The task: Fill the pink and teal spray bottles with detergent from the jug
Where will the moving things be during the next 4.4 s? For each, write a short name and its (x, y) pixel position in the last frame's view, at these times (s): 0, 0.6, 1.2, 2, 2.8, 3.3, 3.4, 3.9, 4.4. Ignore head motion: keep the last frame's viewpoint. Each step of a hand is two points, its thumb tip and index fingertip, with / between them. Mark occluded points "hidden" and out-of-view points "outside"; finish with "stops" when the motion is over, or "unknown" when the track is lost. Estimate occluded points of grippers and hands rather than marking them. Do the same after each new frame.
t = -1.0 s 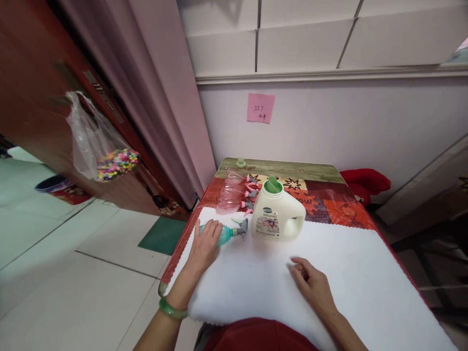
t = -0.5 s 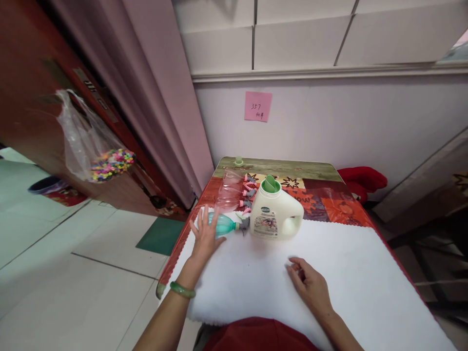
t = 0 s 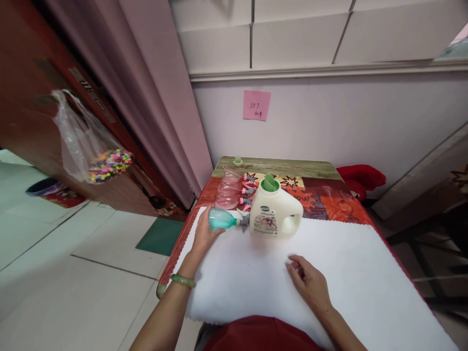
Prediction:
teal spray bottle: (223, 219) (228, 210) (232, 209) stops
white detergent jug with green spout: (273, 212) (273, 212) (273, 212) (273, 212) (264, 219) (232, 215) (217, 218) (204, 216) hidden
left hand: (223, 229)/(212, 206) (229, 219)/(220, 198) (232, 219)/(209, 199) (259, 259)/(262, 242) (298, 237)/(286, 232) (223, 229)/(217, 223) (206, 230)/(200, 228) (190, 225)/(185, 221) unknown

